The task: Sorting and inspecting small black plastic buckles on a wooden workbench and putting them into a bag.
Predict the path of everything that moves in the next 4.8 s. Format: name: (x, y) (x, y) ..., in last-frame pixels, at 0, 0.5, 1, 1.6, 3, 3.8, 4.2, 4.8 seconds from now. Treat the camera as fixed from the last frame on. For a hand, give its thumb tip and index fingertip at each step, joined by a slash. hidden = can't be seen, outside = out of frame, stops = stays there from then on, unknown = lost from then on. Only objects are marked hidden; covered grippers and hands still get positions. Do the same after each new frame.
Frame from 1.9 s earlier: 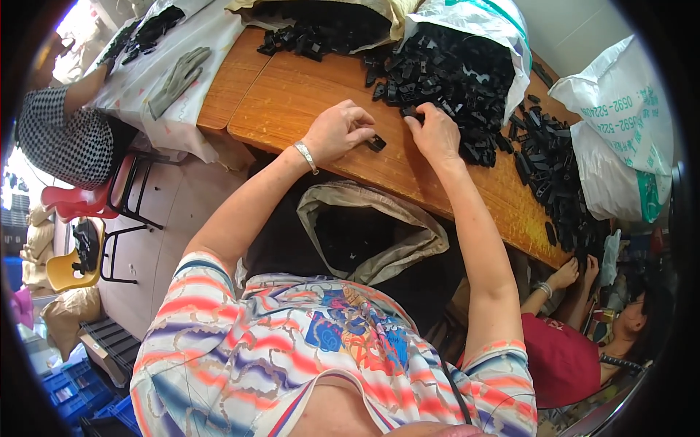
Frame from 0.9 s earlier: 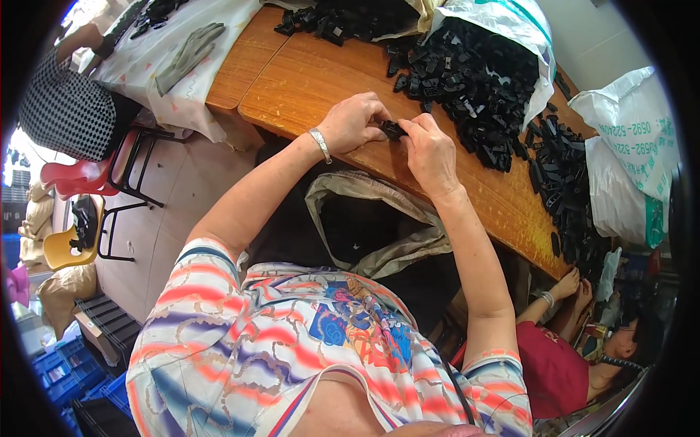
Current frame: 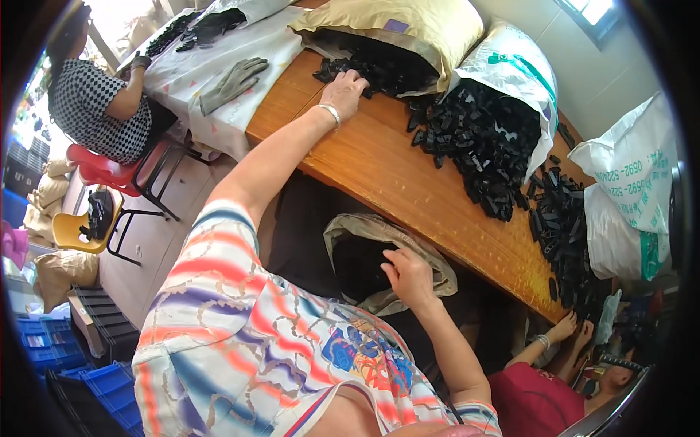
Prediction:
black plastic buckle frame: hidden (382, 136) (394, 166) (390, 165) hidden hidden hidden hidden
black plastic buckle insert: hidden (440, 159) (434, 166) (396, 167) hidden hidden hidden hidden
black plastic buckle frame: hidden hidden hidden hidden (379, 110) (399, 158) (397, 157) hidden
black plastic buckle insert: hidden hidden hidden hidden (441, 169) (415, 158) (402, 159) hidden
left hand: (356, 93)/(363, 83) (379, 131)/(377, 127) (388, 166)/(390, 155) (385, 170)/(387, 159) (371, 114)/(369, 103) (392, 161)/(400, 144) (391, 164)/(392, 150) (398, 116)/(413, 116)
right hand: (385, 265)/(386, 253) (440, 165)/(446, 163) (431, 173)/(439, 167) (398, 176)/(397, 163) (441, 175)/(446, 164) (414, 164)/(416, 151) (404, 166)/(402, 151) (378, 269)/(377, 253)

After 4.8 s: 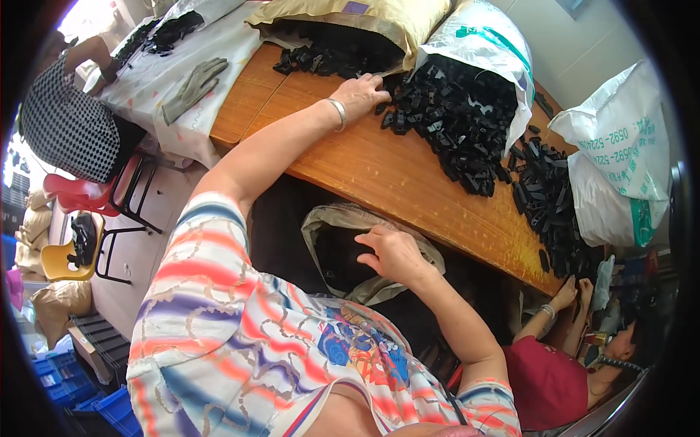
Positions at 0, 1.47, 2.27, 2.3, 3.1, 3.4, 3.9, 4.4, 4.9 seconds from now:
black plastic buckle frame: hidden hidden hidden hidden hidden (344, 122) (344, 123) (375, 148) (364, 150)
left hand: (369, 100)/(384, 98) (364, 150)/(365, 137) (365, 149)/(367, 137) (365, 149)/(367, 137) (334, 102)/(341, 82) (337, 110)/(347, 95) (344, 128)/(342, 117) (369, 162)/(371, 156) (355, 155)/(354, 140)
right hand: (363, 258)/(360, 242) (384, 151)/(387, 141) (385, 159)/(384, 147) (387, 161)/(386, 149) (405, 180)/(403, 174) (407, 134)/(420, 129) (408, 165)/(409, 156) (408, 171)/(405, 160) (399, 165)/(401, 152)

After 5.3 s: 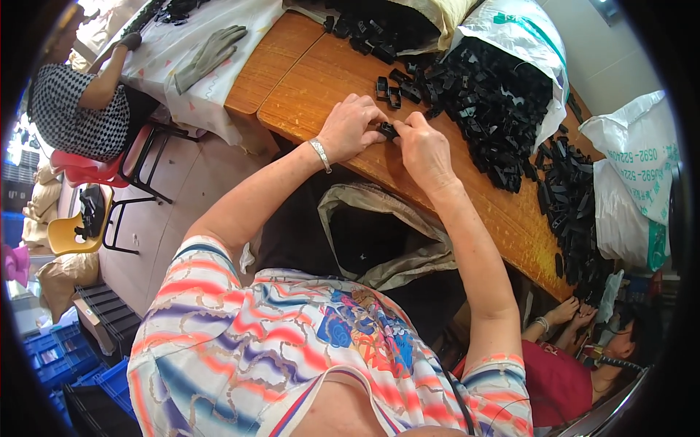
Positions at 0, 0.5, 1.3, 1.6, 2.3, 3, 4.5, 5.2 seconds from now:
black plastic buckle frame: (386, 130) (388, 203) hidden hidden hidden hidden hidden hidden
black plastic buckle insert: (392, 131) (392, 204) hidden hidden hidden hidden hidden hidden
black plastic buckle frame: (382, 87) (381, 89) (395, 139) (394, 138) (388, 140) hidden hidden hidden
black plastic buckle insert: hidden hidden (435, 113) (408, 133) (395, 142) hidden hidden hidden
black plastic buckle frame: (394, 97) (394, 97) (394, 97) (394, 97) (394, 97) (410, 118) hidden hidden
black plastic buckle frame: hidden hidden hidden hidden hidden hidden (406, 90) (409, 136)
black plastic buckle insert: hidden hidden hidden hidden hidden hidden (464, 150) (438, 157)
left hand: (380, 135)/(381, 124) (378, 89)/(383, 81) (391, 142)/(399, 126) (385, 143)/(387, 127) (377, 136)/(385, 128) (400, 120)/(395, 109) (402, 87)/(406, 83) (405, 131)/(401, 121)
right hand: (400, 137)/(396, 126) (398, 216)/(398, 200) (438, 117)/(438, 108) (409, 140)/(412, 128) (401, 147)/(397, 136) (473, 160)/(480, 153) (392, 250)/(392, 235) (452, 151)/(459, 136)

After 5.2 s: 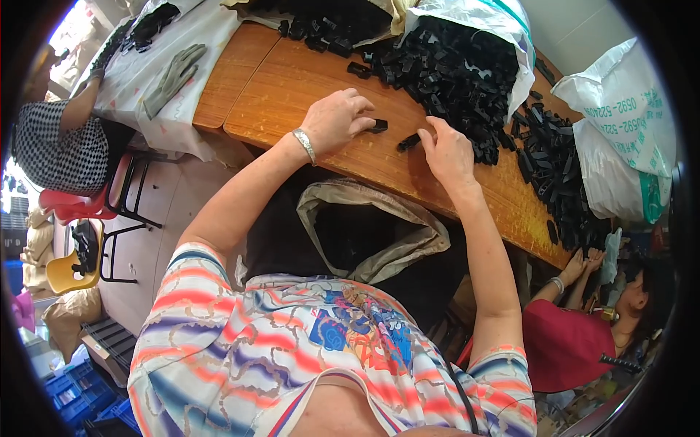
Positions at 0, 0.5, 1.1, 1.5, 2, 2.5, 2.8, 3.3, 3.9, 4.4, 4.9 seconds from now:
black plastic buckle insert: (409, 142) (391, 124) (378, 134) hidden hidden hidden hidden hidden hidden hidden hidden
black plastic buckle frame: (359, 70) (359, 70) (359, 70) (360, 73) (374, 125) (381, 127) (378, 126) (369, 123) (382, 143) hidden hidden
black plastic buckle insert: hidden hidden hidden hidden hidden (394, 116) (392, 114) (383, 123) (388, 143) hidden hidden
left hand: (371, 121)/(367, 112) (363, 131)/(363, 117) (360, 131)/(366, 124) (354, 78)/(355, 65) (367, 130)/(371, 116) (385, 113)/(389, 106) (382, 114)/(379, 103) (367, 131)/(364, 119) (354, 129)/(363, 122) (363, 70)/(377, 58) (366, 87)/(365, 76)
right hand: (423, 134)/(429, 119) (396, 132)/(395, 118) (387, 139)/(384, 127) (372, 232)/(372, 219) (430, 109)/(440, 102) (393, 125)/(391, 107) (390, 125)/(392, 112) (383, 127)/(382, 118) (387, 150)/(391, 140) (367, 213)/(366, 205) (398, 101)/(399, 83)

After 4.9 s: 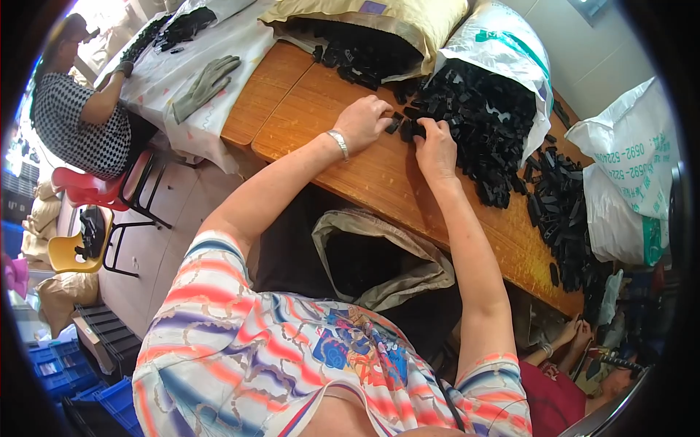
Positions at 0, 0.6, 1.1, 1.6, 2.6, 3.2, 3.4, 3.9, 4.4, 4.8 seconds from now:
black plastic buckle frame: hidden (398, 100) (390, 158) (386, 159) (375, 259) hidden hidden hidden hidden hidden
black plastic buckle insert: (418, 129) (427, 166) (431, 166) (417, 165) (380, 260) hidden hidden hidden hidden hidden
black plastic buckle frame: hidden hidden hidden hidden hidden (370, 121) (379, 137) (391, 144) (388, 148) (385, 148)
black plastic buckle insert: hidden hidden hidden hidden hidden (424, 136) (423, 139) (419, 162) (420, 167) (397, 147)
left hand: (389, 120)/(389, 109) (390, 122)/(390, 110) (388, 161)/(388, 144) (378, 165)/(379, 151) (339, 93)/(344, 75) (369, 129)/(364, 121) (374, 143)/(372, 134) (383, 147)/(383, 135) (381, 144)/(392, 133) (379, 154)/(381, 141)
right hand: (418, 137)/(421, 119) (431, 159)/(428, 154) (430, 170)/(435, 161) (418, 173)/(420, 162) (387, 271)/(384, 257) (422, 143)/(427, 131) (420, 144)/(427, 134) (418, 169)/(424, 158) (420, 174)/(425, 163) (398, 153)/(400, 141)

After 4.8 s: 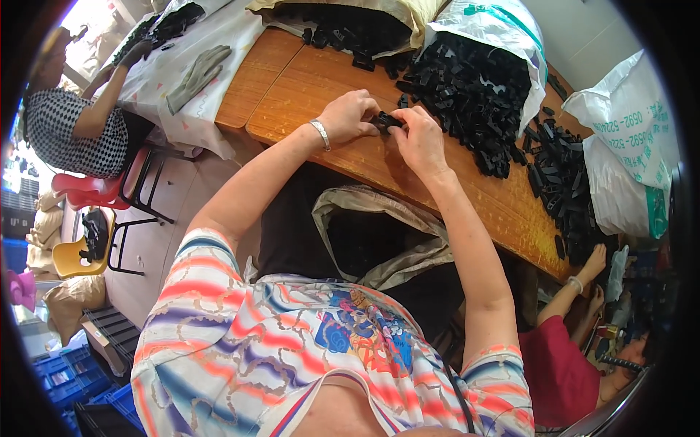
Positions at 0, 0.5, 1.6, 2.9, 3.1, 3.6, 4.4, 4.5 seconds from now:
black plastic buckle frame: hidden hidden (380, 109) (373, 111) (385, 183) hidden hidden hidden
black plastic buckle insert: hidden hidden (404, 108) (378, 112) (392, 185) hidden hidden hidden
black plastic buckle frame: (363, 63) (363, 63) (363, 63) (363, 63) (352, 63) (364, 74) (368, 106) (371, 106)
left hand: (375, 130)/(376, 117) (374, 124)/(374, 114) (376, 101)/(374, 96) (368, 115)/(373, 108) (346, 78)/(359, 67) (364, 82)/(360, 67) (365, 114)/(365, 100) (368, 113)/(367, 101)
right hand: (394, 128)/(395, 116) (388, 132)/(388, 120) (413, 105)/(404, 98) (389, 123)/(390, 117) (389, 195)/(390, 178) (410, 99)/(406, 95) (403, 121)/(400, 109) (403, 118)/(402, 105)

